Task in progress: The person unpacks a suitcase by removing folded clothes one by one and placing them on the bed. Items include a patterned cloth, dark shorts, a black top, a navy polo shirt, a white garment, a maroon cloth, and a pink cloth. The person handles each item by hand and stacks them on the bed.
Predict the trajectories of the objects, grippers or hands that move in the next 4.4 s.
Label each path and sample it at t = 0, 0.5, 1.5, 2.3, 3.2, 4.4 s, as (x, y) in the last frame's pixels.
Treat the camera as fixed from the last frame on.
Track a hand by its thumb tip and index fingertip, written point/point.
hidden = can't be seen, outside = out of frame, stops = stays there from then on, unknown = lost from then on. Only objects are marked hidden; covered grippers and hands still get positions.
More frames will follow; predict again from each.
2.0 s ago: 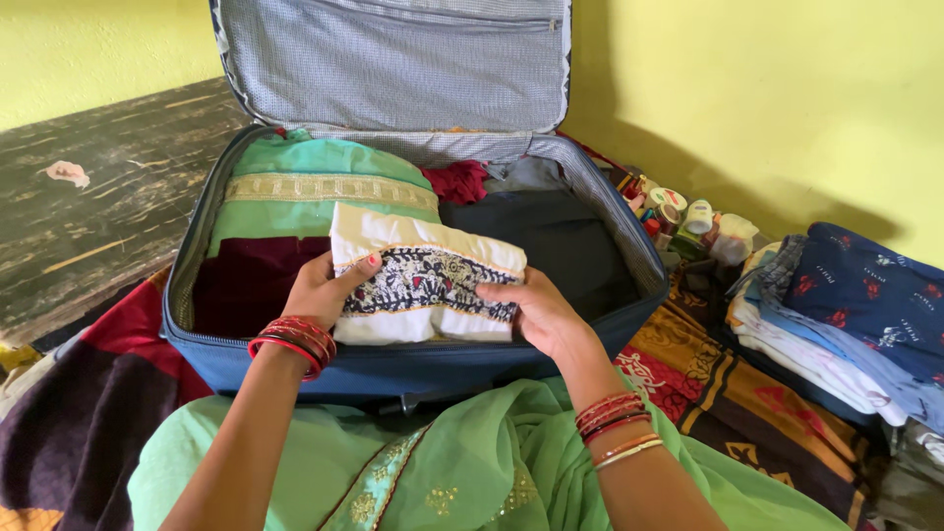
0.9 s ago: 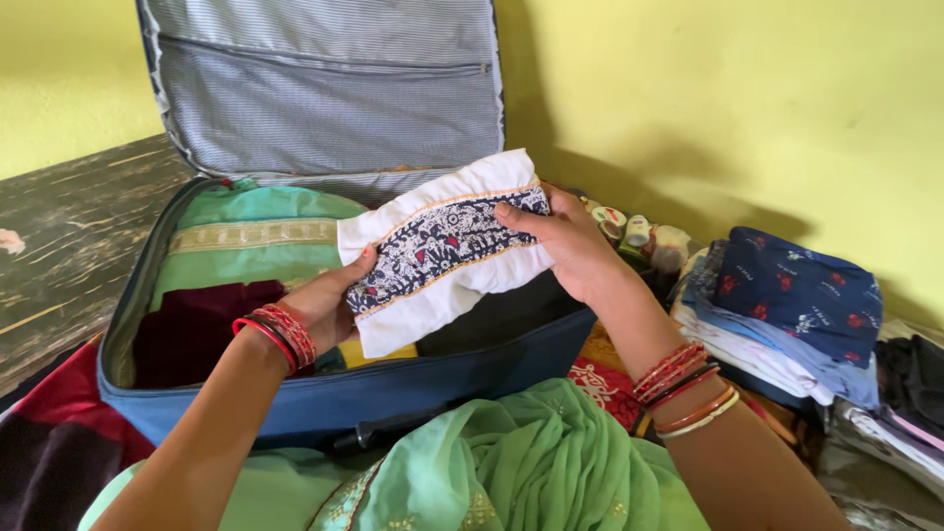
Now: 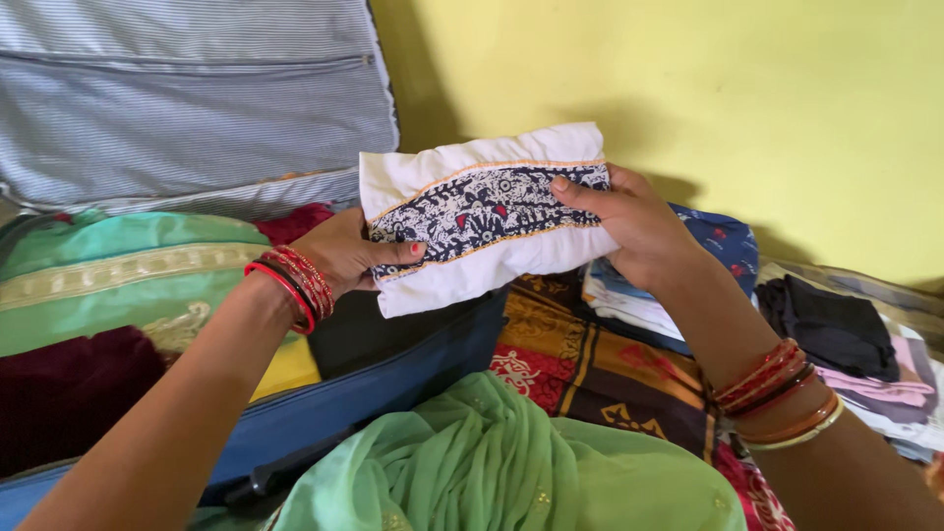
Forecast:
white garment with navy embroidered band: (487, 214) (572, 224) (745, 278) (837, 339) (789, 411) (764, 410)
left hand: (422, 253)/(426, 221) (506, 250)/(514, 220) (679, 290)/(669, 269) (780, 334)/(773, 311) (732, 392)/(705, 358) (746, 431)/(766, 395)
right hand: (558, 185)/(548, 174) (654, 204)/(645, 196) (842, 274)/(831, 265) (921, 343)/(912, 325) (851, 418)/(854, 406) (772, 403)/(797, 397)

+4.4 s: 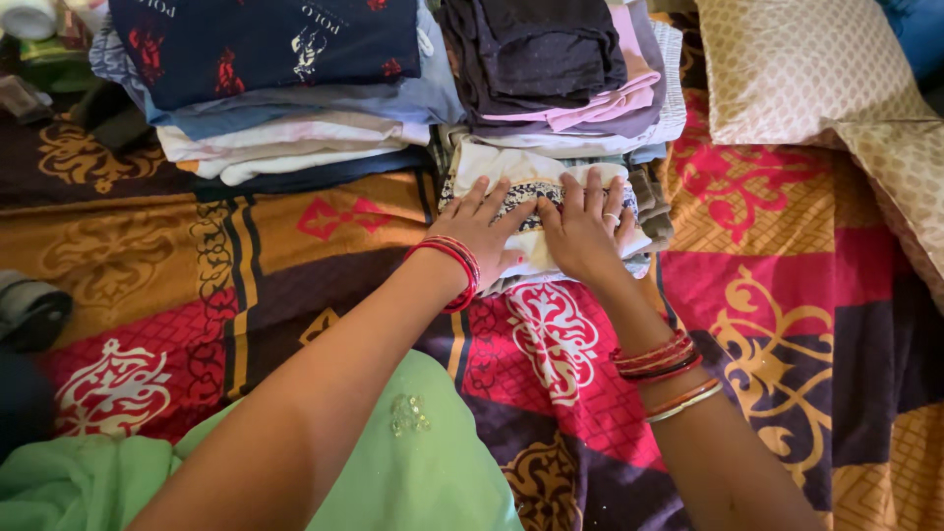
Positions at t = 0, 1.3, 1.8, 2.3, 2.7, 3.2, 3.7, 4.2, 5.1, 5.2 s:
white garment with navy embroidered band: (537, 211) (521, 231) (521, 231) (521, 231) (521, 231) (521, 231) (521, 231) (521, 231) hidden hidden
left hand: (519, 260)/(532, 198) (409, 244)/(431, 199) (266, 308)/(303, 218) outside unknown
right hand: (542, 202)/(568, 175) (514, 185)/(508, 178) (402, 171)/(401, 138) outside unknown

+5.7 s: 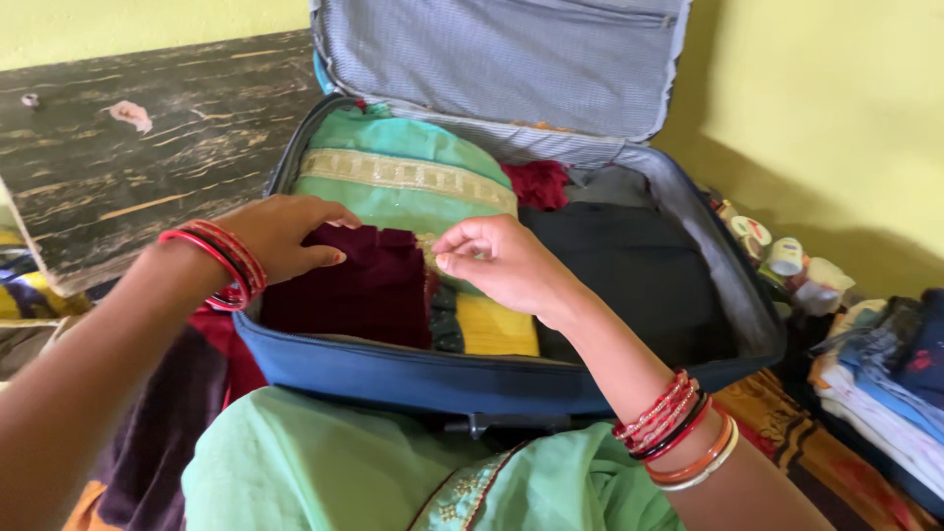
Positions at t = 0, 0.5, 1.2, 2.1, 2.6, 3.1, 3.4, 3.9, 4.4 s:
folded maroon cloth: (358, 288) (358, 288) (360, 288) (383, 274) (401, 255) (430, 241) (436, 232) (471, 232) (597, 201)
left hand: (342, 257)/(354, 222) (346, 268)/(312, 201) (334, 261)/(298, 226) (337, 244)/(285, 184) (330, 232)/(314, 211) (381, 229)/(338, 177) (398, 219)/(377, 148) (425, 215)/(442, 172) (545, 186)/(566, 122)
right hand: (444, 264)/(438, 259) (417, 270)/(421, 242) (413, 276)/(429, 246) (433, 260)/(431, 228) (467, 243)/(454, 227) (492, 230)/(475, 220) (494, 226)/(467, 231) (521, 225)/(491, 233) (651, 231)/(609, 226)

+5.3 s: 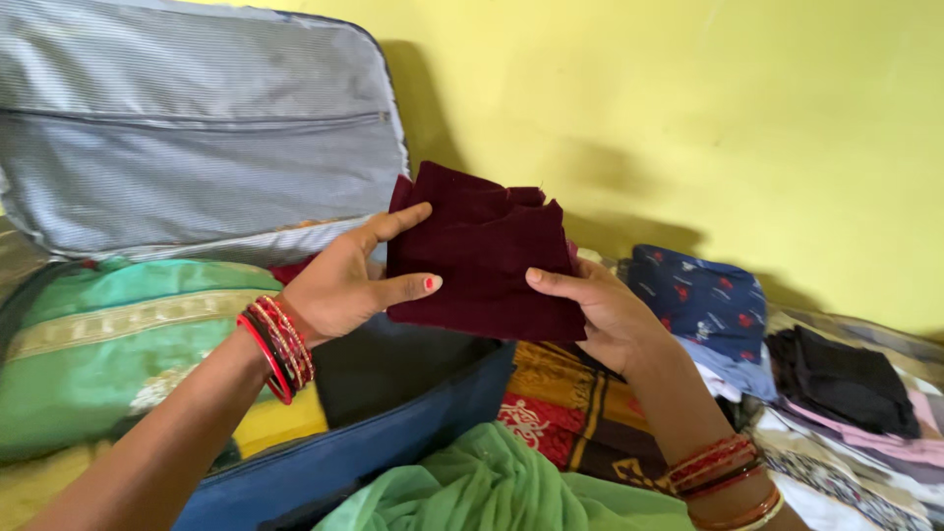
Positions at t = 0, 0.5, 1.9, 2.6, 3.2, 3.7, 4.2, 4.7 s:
folded maroon cloth: (484, 257) (585, 266) (840, 304) (819, 336) (818, 354) (812, 367) (806, 377) (809, 441)
left hand: (435, 287)/(428, 210) (528, 298)/(525, 217) (745, 364)/(737, 306) (771, 427)/(772, 388) (777, 448)/(780, 398) (761, 447)/(790, 430) (739, 466)/(771, 432) (734, 457)/(765, 425)
right hand: (532, 274)/(520, 253) (624, 284)/(610, 264) (848, 362)/(839, 345) (864, 432)/(856, 427) (817, 431)/(827, 413) (769, 433)/(792, 413) (758, 434)/(784, 414) (762, 427)/(786, 413)

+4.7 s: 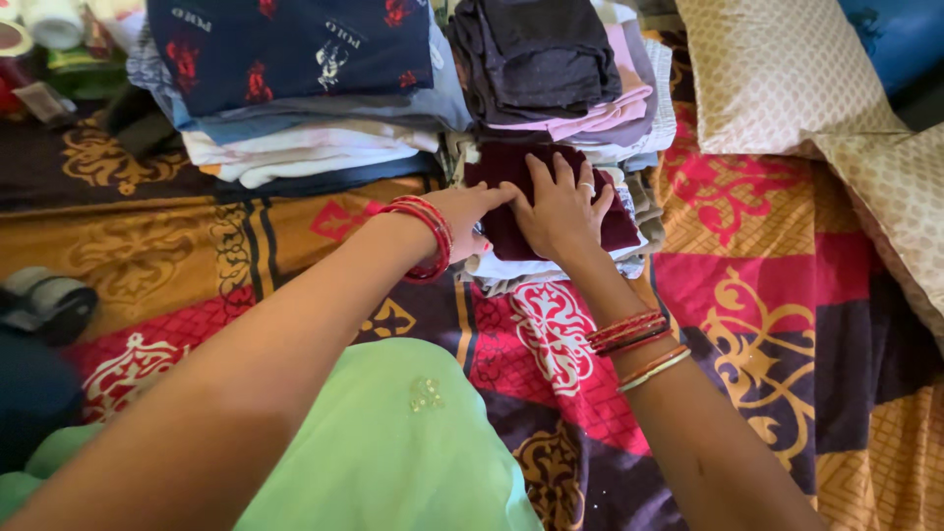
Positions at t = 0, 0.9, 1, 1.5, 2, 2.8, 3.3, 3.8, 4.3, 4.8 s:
left hand: (486, 246)/(513, 186) (220, 254)/(258, 204) (147, 258)/(200, 205) unknown
right hand: (510, 190)/(533, 155) (419, 123)/(420, 111) (382, 116)/(386, 100) unknown

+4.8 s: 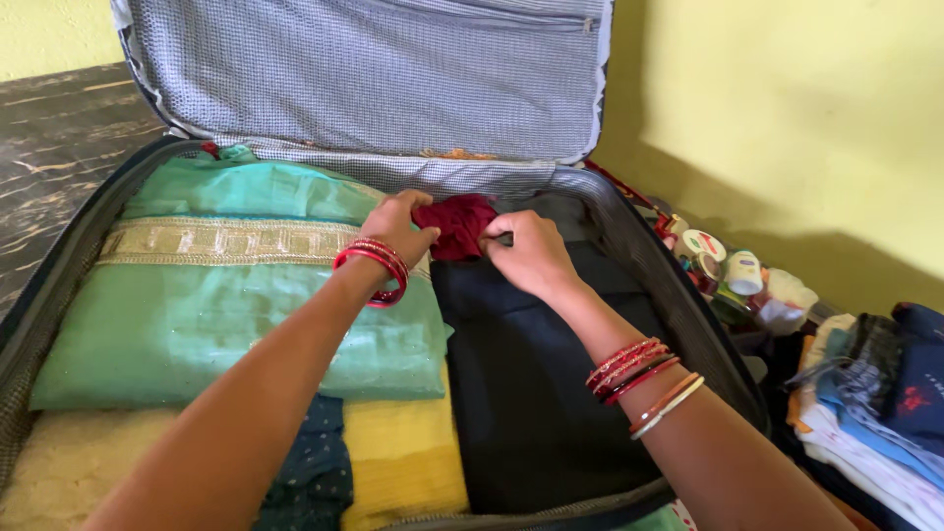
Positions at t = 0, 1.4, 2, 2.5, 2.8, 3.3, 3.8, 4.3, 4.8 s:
dark pink cloth: (459, 224) (467, 222) (476, 202) (487, 193) (506, 177) (580, 184) (740, 231) (896, 267) outside
left hand: (436, 232)/(427, 200) (454, 238)/(440, 218) (457, 206)/(431, 213) (454, 191)/(440, 197) (459, 167)/(449, 169) (538, 191)/(480, 156) (651, 217)/(571, 118) (795, 243)/(702, 127) (918, 318)/(864, 219)
right hand: (483, 242)/(486, 236) (468, 237)/(479, 234) (504, 209)/(486, 200) (526, 206)/(510, 194) (550, 199)/(528, 184) (588, 225)/(586, 176) (695, 228)/(740, 130) (870, 201)/(780, 213) outside/(938, 278)

